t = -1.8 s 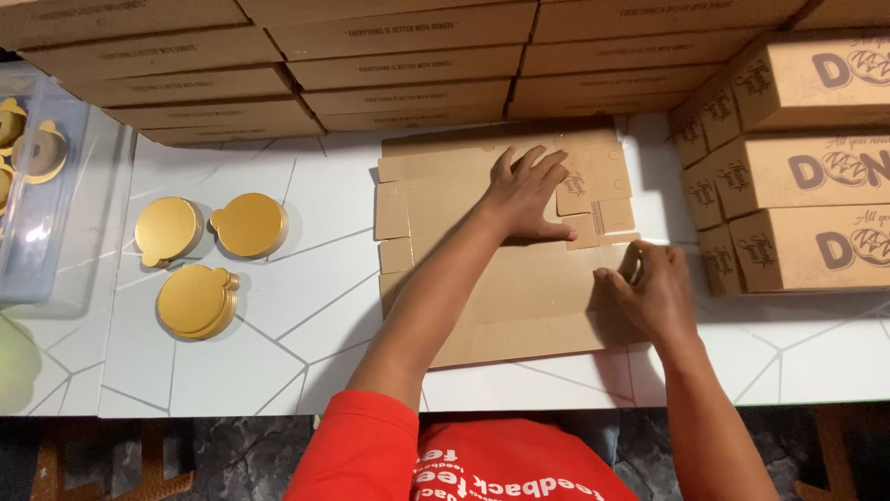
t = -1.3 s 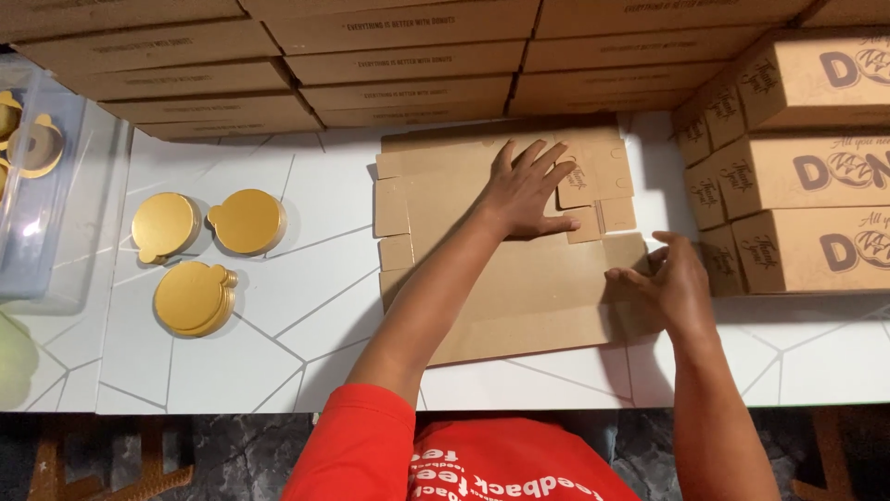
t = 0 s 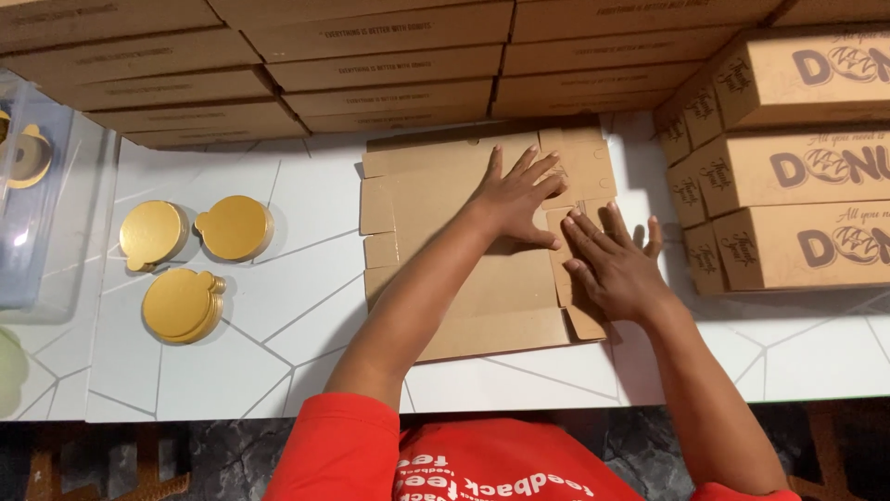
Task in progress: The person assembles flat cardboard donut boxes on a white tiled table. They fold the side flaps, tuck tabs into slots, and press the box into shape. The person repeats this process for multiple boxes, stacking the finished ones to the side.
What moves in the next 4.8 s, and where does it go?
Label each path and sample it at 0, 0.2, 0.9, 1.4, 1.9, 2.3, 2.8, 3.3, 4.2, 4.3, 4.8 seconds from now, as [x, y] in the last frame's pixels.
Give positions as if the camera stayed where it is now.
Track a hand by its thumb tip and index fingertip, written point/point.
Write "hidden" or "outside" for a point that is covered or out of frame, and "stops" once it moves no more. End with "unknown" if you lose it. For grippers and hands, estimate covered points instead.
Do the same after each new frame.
left hand: [559, 247]/[555, 194] [558, 246]/[554, 193] [558, 247]/[553, 197] [547, 238]/[547, 197] [457, 204]/[424, 166] [409, 185]/[387, 153] [423, 170]/[422, 162] [408, 179]/[418, 174] [423, 190]/[414, 146] [424, 192]/[416, 154] [422, 197]/[425, 176]
right hand: [568, 265]/[566, 226] [574, 303]/[572, 262] [569, 304]/[570, 265] [558, 219]/[563, 188] [473, 189]/[467, 160] [445, 177]/[442, 152] [448, 176]/[437, 157] [450, 178]/[428, 162] [445, 179]/[433, 166] [441, 177]/[436, 164] [441, 188]/[444, 179]

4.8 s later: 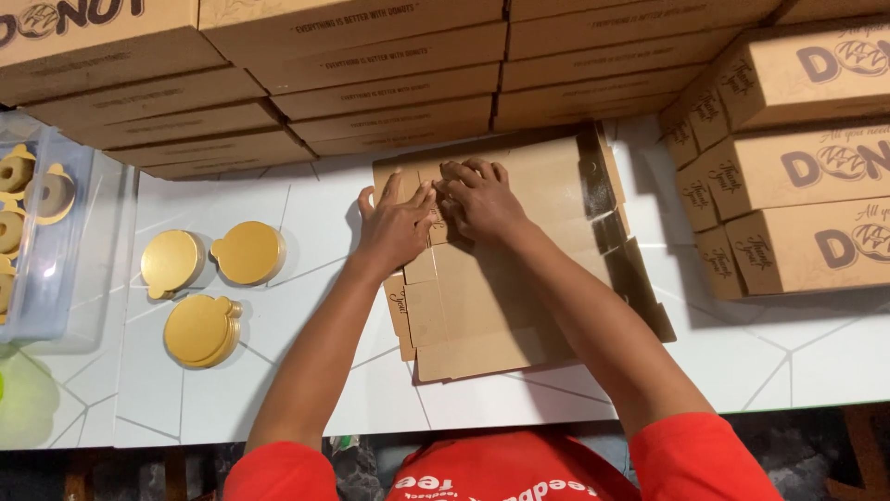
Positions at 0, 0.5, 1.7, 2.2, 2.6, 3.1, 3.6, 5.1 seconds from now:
left hand: [431, 216]/[433, 195] [428, 207]/[431, 185] [433, 234]/[437, 214] [432, 227]/[436, 205] [434, 230]/[438, 209] [433, 232]/[438, 210] [418, 247]/[431, 225] [442, 254]/[431, 209]
right hand: [449, 205]/[452, 197] [447, 211]/[453, 195] [447, 227]/[445, 187] [445, 226]/[443, 184] [446, 226]/[445, 186] [446, 224]/[445, 186] [446, 223]/[445, 187] [450, 250]/[440, 191]

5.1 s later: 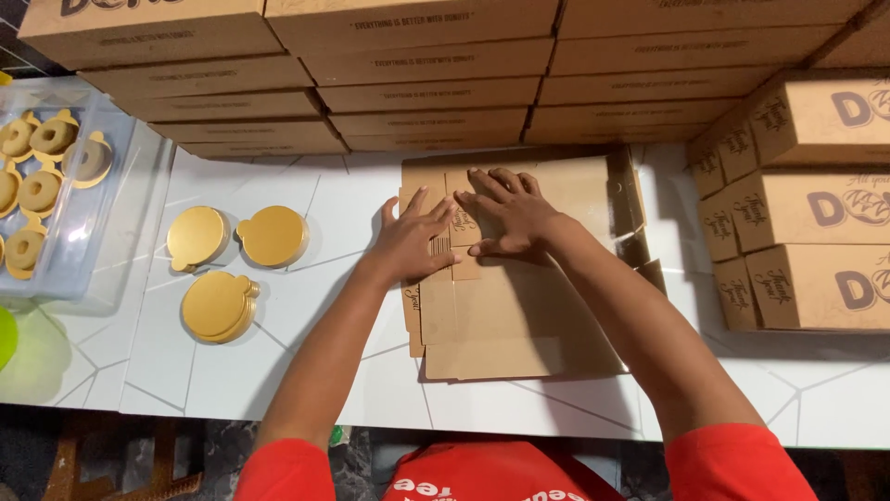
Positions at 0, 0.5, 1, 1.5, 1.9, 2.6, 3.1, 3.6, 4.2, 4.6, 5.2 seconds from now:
left hand: [461, 257]/[454, 212] [461, 272]/[452, 223] [465, 262]/[454, 217] [447, 285]/[450, 263] [419, 317]/[429, 277] [462, 299]/[451, 279] [452, 298]/[450, 285] [452, 297]/[450, 285] [453, 314]/[451, 302] [452, 291]/[448, 281] [450, 193]/[449, 185]
right hand: [468, 254]/[464, 196] [469, 254]/[463, 195] [470, 255]/[464, 197] [469, 254]/[463, 196] [468, 253]/[465, 218] [463, 275]/[464, 238] [464, 283]/[465, 239] stops

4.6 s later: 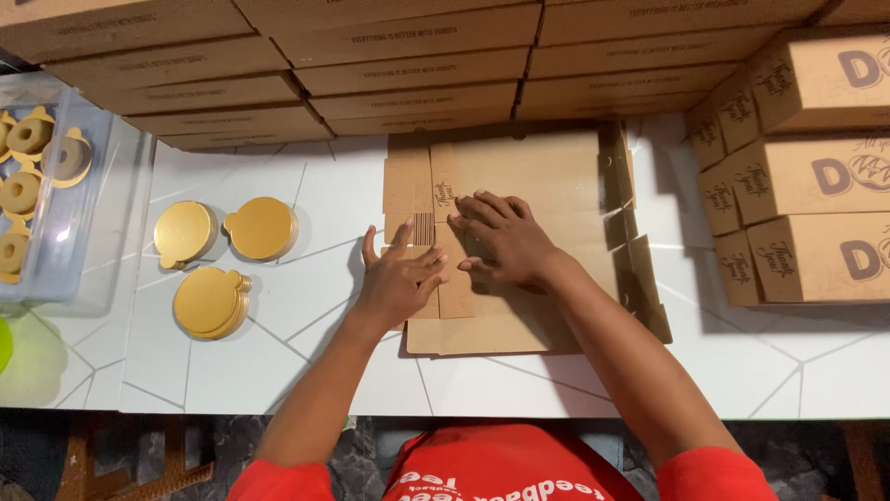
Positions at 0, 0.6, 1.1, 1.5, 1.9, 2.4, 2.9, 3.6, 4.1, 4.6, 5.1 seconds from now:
left hand: [446, 276]/[442, 266] [440, 175]/[439, 167] [443, 304]/[440, 292] [414, 314]/[434, 303] [410, 320]/[433, 295] [452, 328]/[445, 279] [457, 340]/[444, 288] [456, 321]/[441, 278] [452, 340]/[447, 310] [463, 318]/[456, 275] [466, 295]/[458, 249]
right hand: [457, 268]/[458, 223] [458, 268]/[459, 222] [458, 268]/[459, 223] [458, 268]/[457, 230] [449, 290]/[461, 249] [448, 289]/[463, 250] [448, 288]/[462, 249] [451, 285]/[460, 246] [574, 239]/[557, 219] [576, 296]/[602, 246] [566, 296]/[594, 243]

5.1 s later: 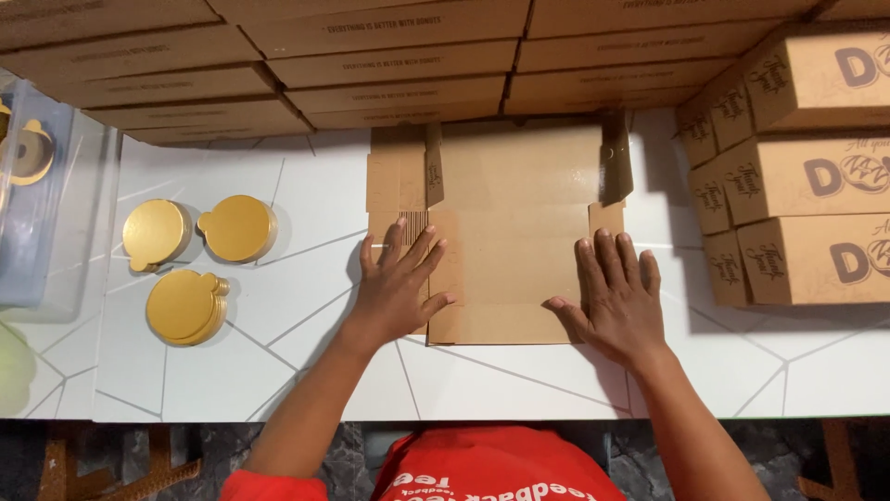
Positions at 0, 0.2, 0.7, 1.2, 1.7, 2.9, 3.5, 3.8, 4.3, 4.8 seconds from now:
left hand: [451, 299]/[443, 250] [444, 330]/[442, 285] [463, 320]/[441, 267] [448, 346]/[440, 307] [452, 292]/[448, 283] [439, 327]/[437, 276] [449, 351]/[441, 347] [449, 343]/[463, 319] [422, 323]/[424, 294] [415, 295]/[412, 281]
right hand: [552, 298]/[581, 243] [551, 298]/[580, 243] [549, 296]/[579, 240] [573, 356]/[584, 292] [597, 304]/[590, 283] [596, 330]/[615, 277] [583, 356]/[580, 346] [577, 365]/[587, 322] [640, 329]/[631, 295] [620, 346]/[641, 296]

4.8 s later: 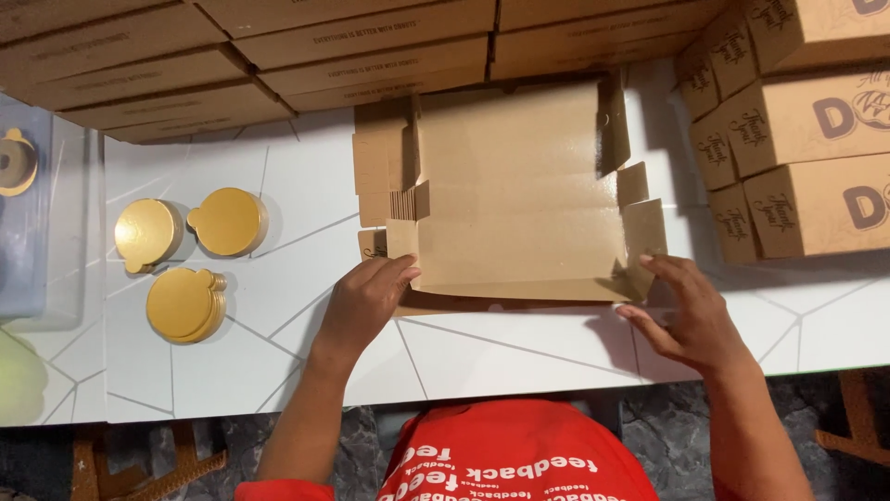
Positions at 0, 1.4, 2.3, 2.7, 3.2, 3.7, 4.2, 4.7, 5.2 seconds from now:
left hand: [415, 274]/[411, 260] [406, 273]/[391, 231] [406, 262]/[400, 242] [411, 266]/[403, 250] [426, 266]/[419, 255] [418, 260]/[411, 236] [438, 286]/[434, 276] [437, 295]/[431, 265] [425, 291]/[428, 280]
right hand: [629, 311]/[648, 258] [445, 285]/[436, 269] [450, 282]/[435, 266] [450, 279]/[434, 263] [454, 278]/[448, 274] [484, 293]/[485, 269] [471, 285]/[468, 267] [491, 276]/[487, 271] [494, 275]/[486, 273]

